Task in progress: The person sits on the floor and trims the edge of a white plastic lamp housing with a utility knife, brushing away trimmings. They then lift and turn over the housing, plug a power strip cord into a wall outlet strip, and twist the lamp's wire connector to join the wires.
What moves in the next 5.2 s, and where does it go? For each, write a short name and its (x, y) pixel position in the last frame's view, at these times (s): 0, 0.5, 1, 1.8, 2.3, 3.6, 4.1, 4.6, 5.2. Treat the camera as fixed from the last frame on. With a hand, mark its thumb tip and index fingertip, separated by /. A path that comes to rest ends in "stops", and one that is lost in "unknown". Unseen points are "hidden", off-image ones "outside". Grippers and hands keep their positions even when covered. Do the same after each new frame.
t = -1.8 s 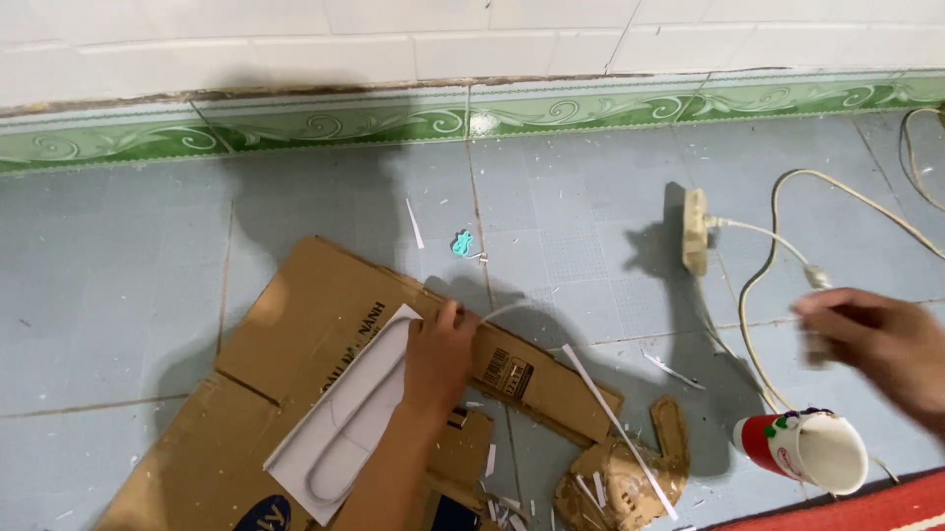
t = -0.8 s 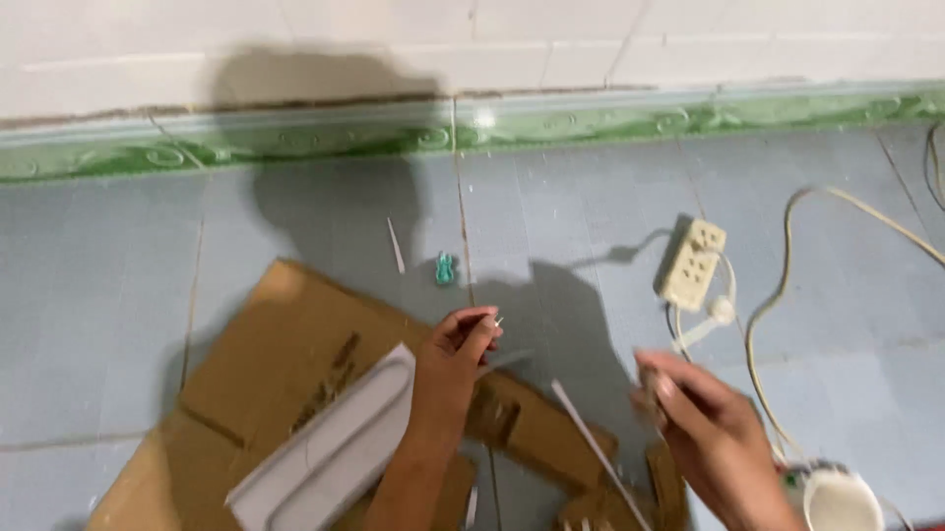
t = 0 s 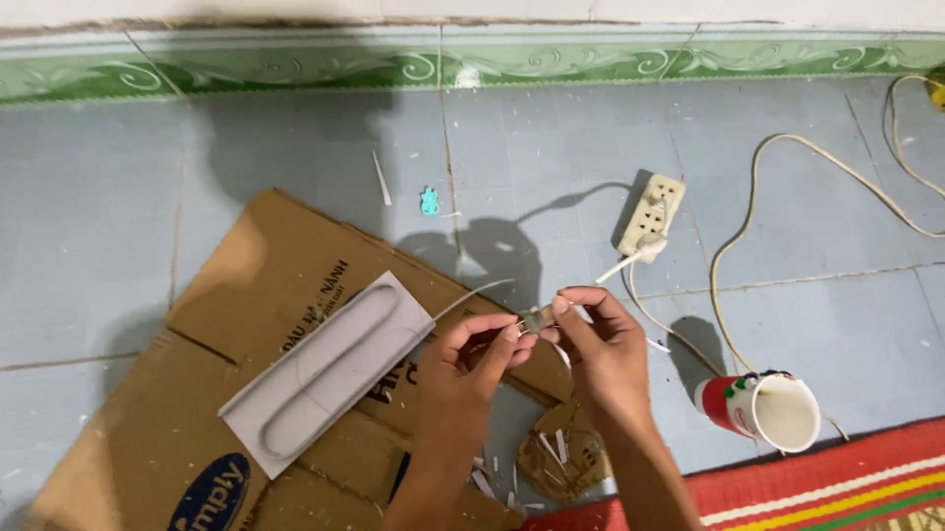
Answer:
short white power cord with plug: (650, 248) (654, 246) (647, 247) (647, 255) (579, 258) (541, 215) (419, 300) (236, 374) (247, 497)
cream power strip: (651, 215) (651, 215) (651, 215) (651, 215) (621, 223) (591, 210) (573, 231) stops
small two-pin connector: (523, 326) (520, 320) (520, 320) (487, 318) hidden hidden hidden hidden hidden
left hand: (513, 336)/(517, 325) (513, 330)/(513, 320) (509, 334)/(513, 322) (490, 335)/(488, 328) (524, 345)/(530, 344) (532, 217)/(531, 218) (435, 171)/(427, 158) (144, 317)/(118, 307) (382, 459)/(385, 421)
right hand: (562, 312)/(559, 302) (556, 306)/(556, 297) (544, 313)/(549, 303) (541, 318)/(542, 307) (542, 341)/(540, 313) (595, 235)/(594, 220) (552, 372)/(548, 354) (483, 412)/(484, 399) (489, 402)/(492, 395)

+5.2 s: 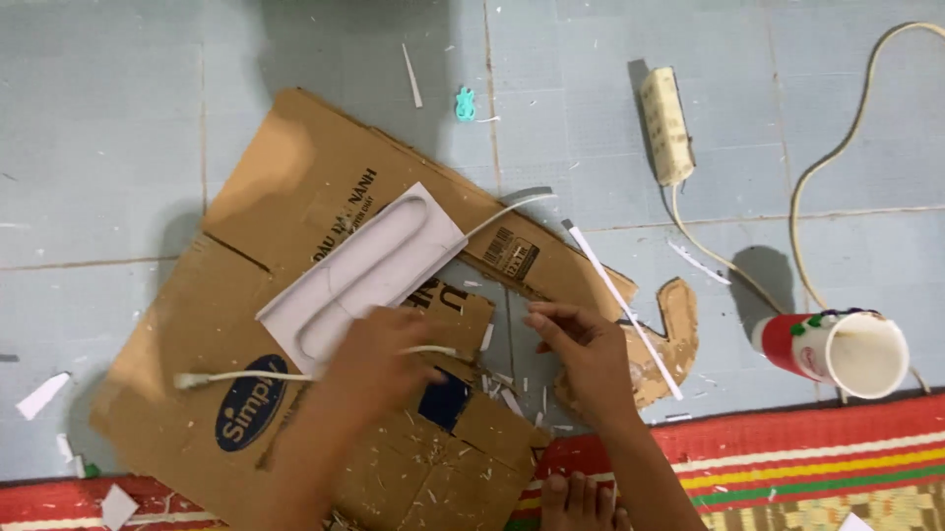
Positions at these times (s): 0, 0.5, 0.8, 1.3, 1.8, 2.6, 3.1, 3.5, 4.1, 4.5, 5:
white lamp housing with LED strip: (362, 274) (362, 274) (362, 274) (362, 274) (362, 274) (362, 274) (362, 274) (363, 283) (402, 298) (419, 299) (411, 302)
short white power cord with plug: (307, 376) (348, 347) (357, 344) (368, 334) (356, 325) (365, 329) (382, 385) (358, 380) stops
small two-pin connector: hidden (541, 291) (533, 285) (538, 289) (540, 298) (549, 305) (609, 281) (620, 263) (623, 287) (605, 317) (594, 312)
left hand: (427, 359)/(430, 324) (483, 303)/(496, 293) (493, 292)/(509, 284) (493, 295)/(510, 283) (499, 298)/(516, 288) (519, 310)/(524, 295) (517, 318)/(516, 314) (536, 219)/(536, 219) (569, 298)/(579, 288) (558, 317)/(571, 314) (555, 310)/(563, 301)
right hand: (536, 317)/(540, 311) (545, 295)/(544, 283) (547, 283)/(545, 270) (549, 290)/(549, 276) (551, 307)/(549, 296) (560, 308)/(555, 300) (619, 277)/(623, 281) (628, 256)/(618, 243) (634, 301)/(638, 268) (615, 340)/(617, 304) (605, 328)/(601, 299)

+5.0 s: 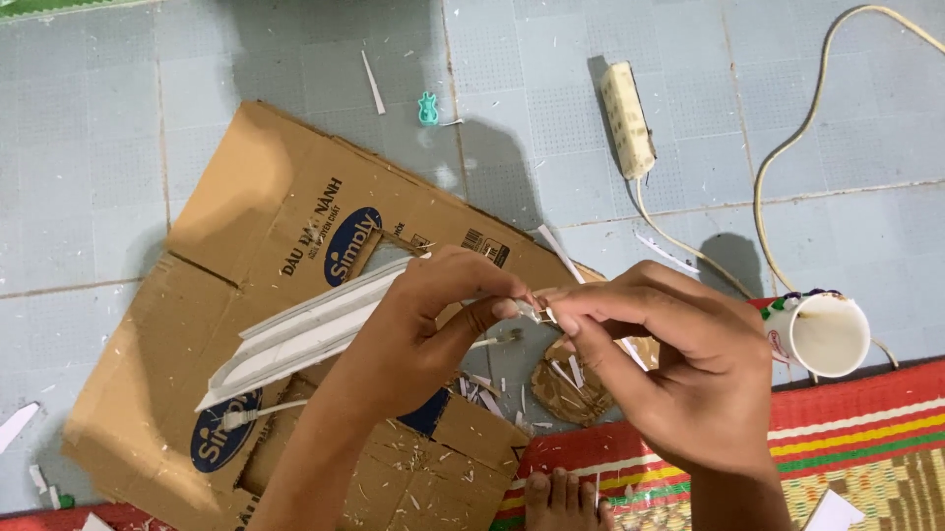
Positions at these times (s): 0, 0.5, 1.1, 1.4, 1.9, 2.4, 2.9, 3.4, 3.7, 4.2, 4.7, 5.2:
white lamp housing with LED strip: (306, 336) (294, 337) (272, 328) (271, 324) (277, 326) (275, 329) (278, 327) (274, 328) (307, 308) stops
small two-pin connector: (549, 314) (547, 305) (554, 295) (553, 292) (552, 291) (553, 288) (553, 284) (553, 291) (550, 287) (549, 288) (549, 294) (549, 300)
right hand: (562, 331)/(555, 302) (560, 322)/(554, 292) (567, 303)/(562, 285) (567, 294)/(560, 279) (565, 294)/(562, 280) (564, 291)/(561, 279) (563, 292)/(564, 276) (566, 294)/(566, 278) (566, 307)/(565, 284) (561, 312)/(571, 288) (564, 312)/(564, 281) (561, 314)/(555, 289)

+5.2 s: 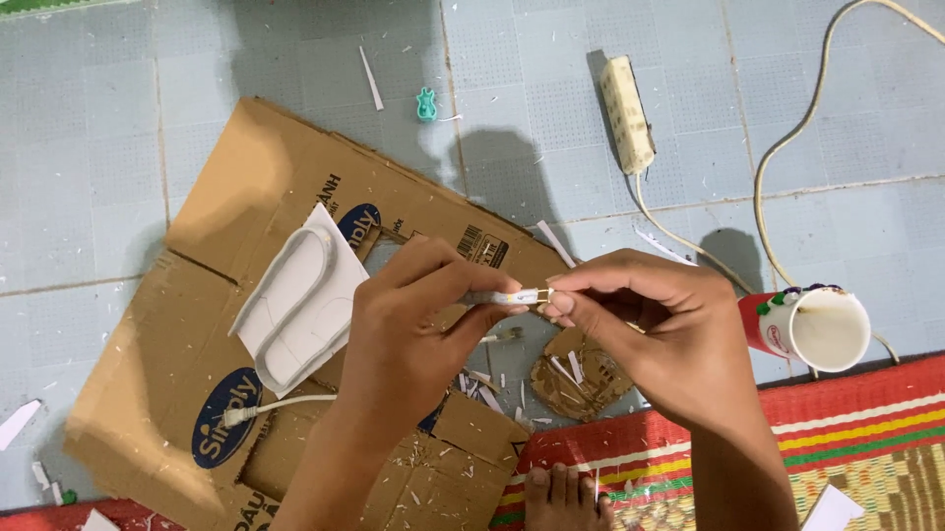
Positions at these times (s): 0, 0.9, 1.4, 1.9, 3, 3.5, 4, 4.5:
white lamp housing with LED strip: (298, 301) (305, 300) (308, 300) (305, 298) (300, 302) (292, 305) (294, 334) (287, 351)
small two-pin connector: (548, 295) (552, 299) (553, 299) (551, 297) (545, 293) (532, 288) (522, 279) (528, 265)
left hand: (512, 312)/(512, 288) (515, 320)/(525, 285) (521, 321)/(530, 286) (519, 316)/(526, 288) (520, 313)/(522, 285) (515, 314)/(516, 281) (497, 294)/(503, 270) (501, 297)/(516, 282)
right hand: (560, 308)/(554, 284) (563, 308)/(559, 292) (567, 307)/(562, 290) (563, 306)/(559, 291) (554, 303)/(549, 288) (548, 299)/(542, 281) (538, 292)/(521, 261) (541, 283)/(525, 262)

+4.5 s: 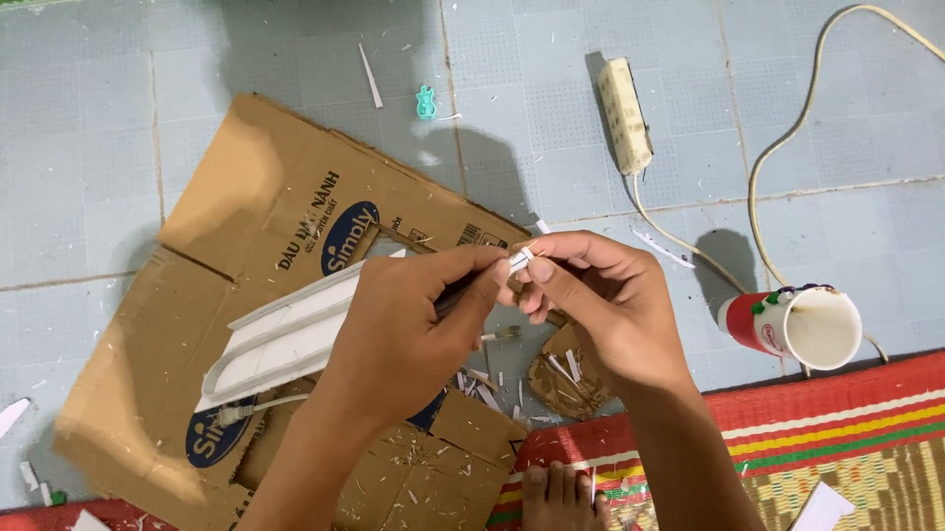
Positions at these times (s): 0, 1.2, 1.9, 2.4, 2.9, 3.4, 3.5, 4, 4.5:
white lamp housing with LED strip: (283, 338) (278, 350) (221, 341) outside outside hidden hidden hidden hidden
small two-pin connector: (526, 255) (526, 268) (578, 237) (340, 237) (267, 233) (219, 223) (222, 224) (232, 210) (230, 218)
left hand: (500, 285)/(514, 271) (510, 300)/(517, 307) (471, 279)/(493, 255) (294, 334)/(328, 297) (175, 341)/(233, 289) (125, 350)/(208, 287) (125, 350)/(209, 292) (144, 335)/(221, 276) (149, 331)/(223, 282)
right hand: (538, 273)/(523, 253) (535, 270)/(532, 258) (606, 242)/(583, 207) (400, 237)/(352, 204) (290, 229)/(269, 210) (238, 219)/(220, 193) (243, 215)/(223, 189) (252, 202)/(232, 178) (249, 210)/(229, 185)

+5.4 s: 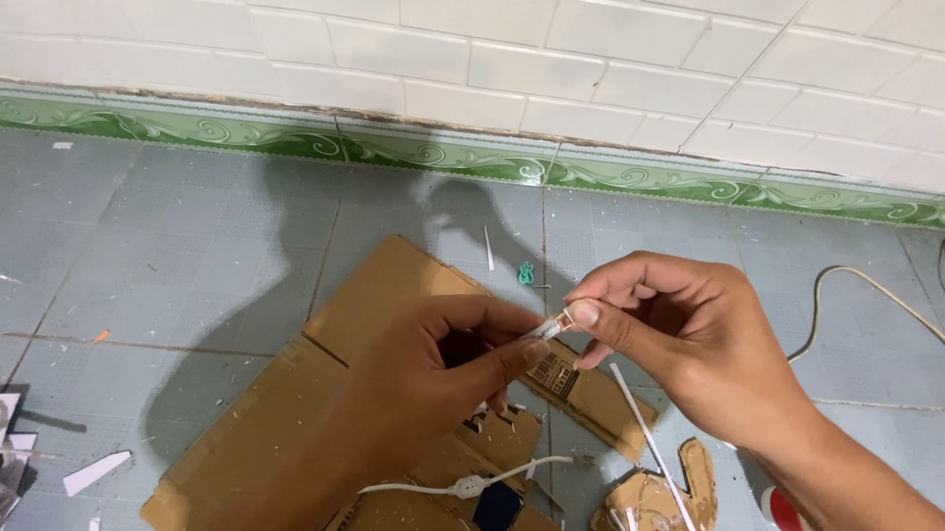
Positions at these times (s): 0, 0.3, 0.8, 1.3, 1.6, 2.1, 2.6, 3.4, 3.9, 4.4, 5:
small two-pin connector: (565, 319) (565, 326) (564, 321) (558, 315) (553, 324) (542, 327) (531, 322) (529, 316) (540, 319) (533, 336) (519, 342)
left hand: (537, 361)/(546, 352) (535, 365)/(540, 355) (539, 367)/(543, 355) (538, 362)/(542, 354) (534, 365)/(537, 360) (524, 363)/(530, 359) (518, 358)/(518, 350) (529, 340)/(517, 358) (501, 337)/(509, 349) (503, 358)/(507, 367) (499, 367)/(510, 373)
right hand: (581, 319)/(572, 315) (578, 327)/(568, 323) (575, 320)/(567, 312) (571, 319)/(562, 306) (566, 324)/(558, 320) (556, 334)/(550, 329) (546, 332)/(537, 329) (541, 316)/(523, 322) (550, 315)/(545, 349) (541, 333)/(560, 377) (526, 347)/(537, 389)

